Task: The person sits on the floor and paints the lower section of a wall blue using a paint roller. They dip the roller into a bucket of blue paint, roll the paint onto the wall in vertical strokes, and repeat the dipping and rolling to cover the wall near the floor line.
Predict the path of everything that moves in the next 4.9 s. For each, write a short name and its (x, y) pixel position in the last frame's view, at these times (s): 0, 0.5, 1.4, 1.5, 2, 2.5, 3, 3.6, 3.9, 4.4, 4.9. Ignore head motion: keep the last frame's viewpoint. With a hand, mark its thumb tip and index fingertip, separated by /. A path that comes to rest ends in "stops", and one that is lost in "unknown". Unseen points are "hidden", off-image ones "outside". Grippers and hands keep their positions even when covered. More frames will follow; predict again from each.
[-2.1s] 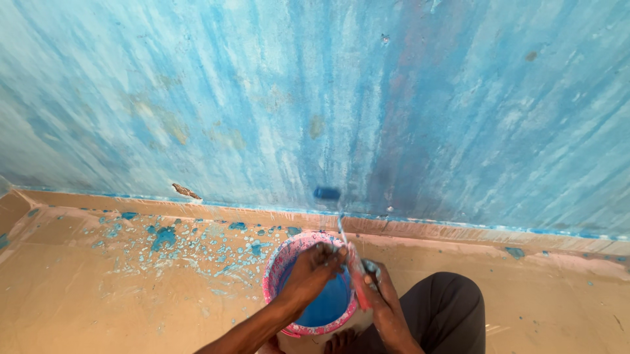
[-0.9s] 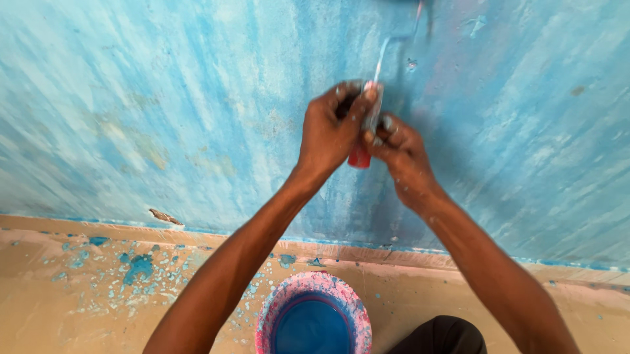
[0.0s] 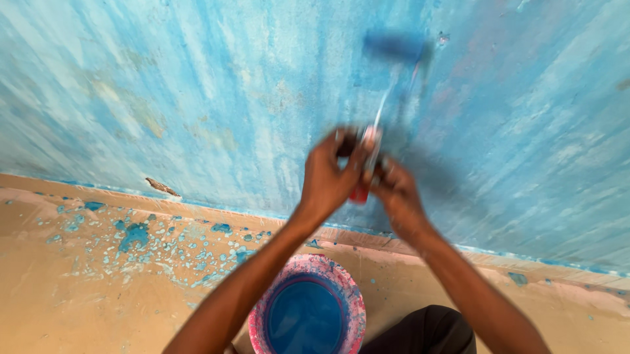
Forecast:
small blue paint roller with red handle: (378, 116) (380, 100) (366, 149) (354, 185) (356, 170) (342, 229) (355, 163) (360, 209) (364, 198) (380, 171) (393, 154)
left hand: (367, 144)/(366, 141) (367, 132)/(367, 126) (363, 169)/(357, 171) (354, 199)/(345, 201) (342, 191)/(345, 188) (338, 242)/(332, 242) (347, 186)/(348, 177) (358, 221)/(352, 222) (361, 213)/(355, 207) (372, 190)/(372, 180) (381, 177)/(382, 168)
right hand: (362, 176)/(359, 162) (367, 164)/(361, 155) (352, 201)/(354, 188) (343, 224)/(345, 213) (346, 216)/(346, 206) (334, 260)/(334, 254) (343, 209)/(343, 195) (352, 243)/(352, 236) (355, 236)/(354, 226) (366, 213)/(365, 202) (378, 202)/(376, 192)

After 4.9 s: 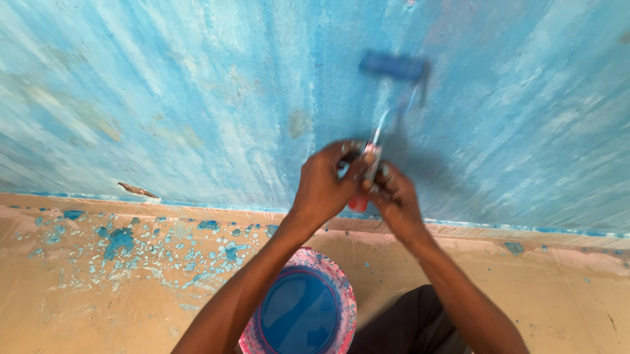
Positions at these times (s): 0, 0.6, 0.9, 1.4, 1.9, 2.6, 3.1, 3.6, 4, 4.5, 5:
small blue paint roller with red handle: (377, 134) (378, 169) (397, 125) (370, 199) (363, 206) (360, 197) (351, 222) (347, 233) (346, 228) (342, 243) (344, 254)
left hand: (365, 160)/(366, 149) (373, 188)/(373, 177) (387, 151)/(389, 139) (366, 215)/(364, 207) (361, 218)/(356, 217) (358, 210)/(356, 206) (351, 240)/(343, 237) (348, 251)/(337, 254) (345, 271)/(332, 274) (320, 255)/(304, 263) (326, 261)/(306, 270)
right hand: (366, 185)/(363, 174) (370, 209)/(367, 200) (386, 181)/(384, 173) (363, 235)/(361, 224) (357, 240)/(356, 229) (355, 235)/(353, 223) (350, 259)/(348, 254) (348, 267)/(345, 260) (343, 259)/(343, 256) (338, 269)/(339, 272) (339, 280)/(340, 284)

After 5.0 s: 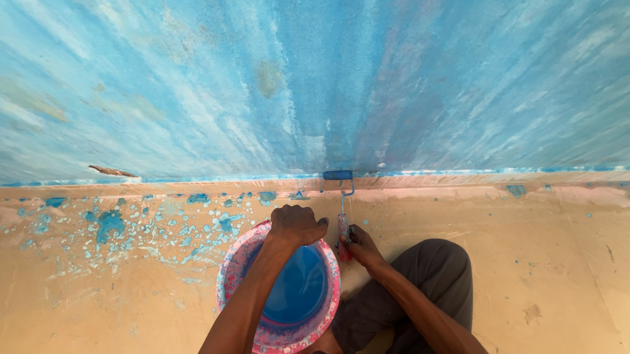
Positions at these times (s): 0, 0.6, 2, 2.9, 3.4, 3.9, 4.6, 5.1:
small blue paint roller with red handle: (344, 209) (348, 192) (337, 187) (331, 194) (326, 195) (319, 188) (316, 193) (314, 187)
left hand: (325, 221)/(306, 230) (331, 222)/(310, 231) (331, 203)/(319, 209) (306, 210)/(289, 224) (305, 214)/(295, 222) (304, 216)/(288, 232) (303, 216)/(290, 227) (302, 217)/(282, 232)
right hand: (341, 236)/(342, 239) (345, 224)/(347, 226) (333, 215)/(335, 213) (328, 222)/(330, 221) (325, 224)/(329, 220) (316, 220)/(324, 219) (314, 224)/(321, 218) (311, 215)/(317, 206)

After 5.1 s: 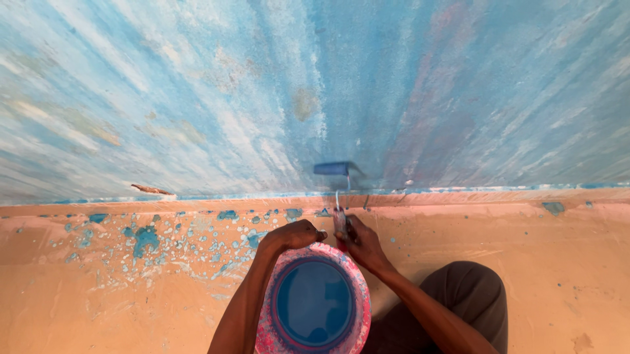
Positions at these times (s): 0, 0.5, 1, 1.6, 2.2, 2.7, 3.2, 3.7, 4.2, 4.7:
small blue paint roller with red handle: (338, 204) (324, 152) (328, 150) (329, 146) (333, 137) (338, 137) (368, 190) (352, 266) (333, 270) (334, 267)
left hand: (326, 234)/(306, 249) (325, 234)/(309, 248) (325, 234)/(310, 247) (295, 218)/(297, 238) (301, 173)/(311, 170) (283, 188)/(304, 195) (277, 270)/(303, 283) (224, 313)/(258, 325) (205, 333)/(247, 348) (206, 328)/(246, 344)
right hand: (336, 232)/(341, 223) (322, 195)/(325, 181) (328, 192)/(333, 185) (325, 190)/(329, 179) (329, 180)/(332, 174) (334, 174)/(340, 174) (384, 228)/(378, 224) (384, 280)/(385, 257) (343, 267)/(355, 255) (370, 279)/(370, 260)

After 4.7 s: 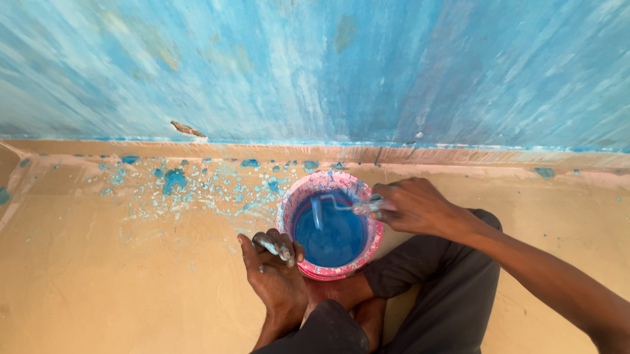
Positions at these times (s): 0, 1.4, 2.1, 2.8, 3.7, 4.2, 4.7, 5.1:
small blue paint roller with red handle: (346, 207) (373, 196) (362, 219) (360, 218) (360, 216) (358, 217) (358, 215) (366, 194)
pink paint bucket: (330, 226) (330, 226) (330, 226) (330, 226) (330, 226) (330, 226) (312, 226) (329, 219)
left hand: (238, 237)/(271, 253) (231, 234)/(262, 252) (230, 233)/(262, 251) (234, 231)/(267, 250) (235, 232)/(267, 251) (213, 232)/(235, 228) (264, 230)/(271, 225) (283, 221)/(288, 216)
right hand: (378, 218)/(379, 203) (412, 228)/(419, 205) (402, 249)/(399, 228) (391, 248)/(392, 226) (389, 248)/(393, 229) (390, 252)/(393, 229) (381, 245)/(388, 226) (399, 223)/(404, 205)

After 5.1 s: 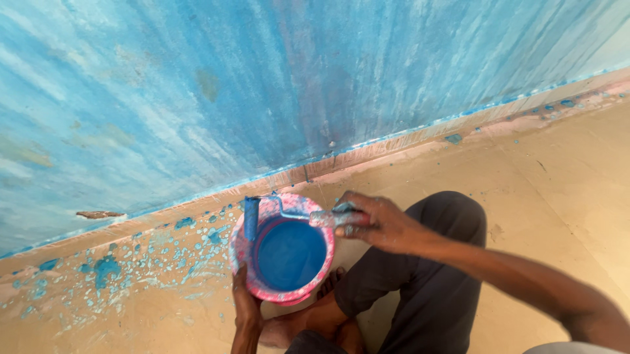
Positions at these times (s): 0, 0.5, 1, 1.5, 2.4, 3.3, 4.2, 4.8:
small blue paint roller with red handle: (300, 217) (367, 171) (436, 143) (458, 150) (411, 164) (419, 193) (431, 161) (439, 173)
pink paint bucket: (282, 249) (359, 211) (398, 206) (399, 207) (399, 207) (399, 207) (394, 205) (397, 213)
left hand: (242, 265)/(249, 258) (320, 216)/(313, 210) (361, 205)/(355, 197) (282, 232)/(269, 223) (363, 278)/(357, 254) (342, 248)/(335, 239) (323, 183)/(325, 181) (322, 194)/(319, 190)
right hand: (338, 234)/(339, 215) (397, 188)/(400, 173) (470, 161)/(478, 153) (496, 172)/(503, 166) (441, 175)/(452, 165) (451, 173)/(447, 161) (474, 166)/(465, 139) (481, 177)/(477, 156)

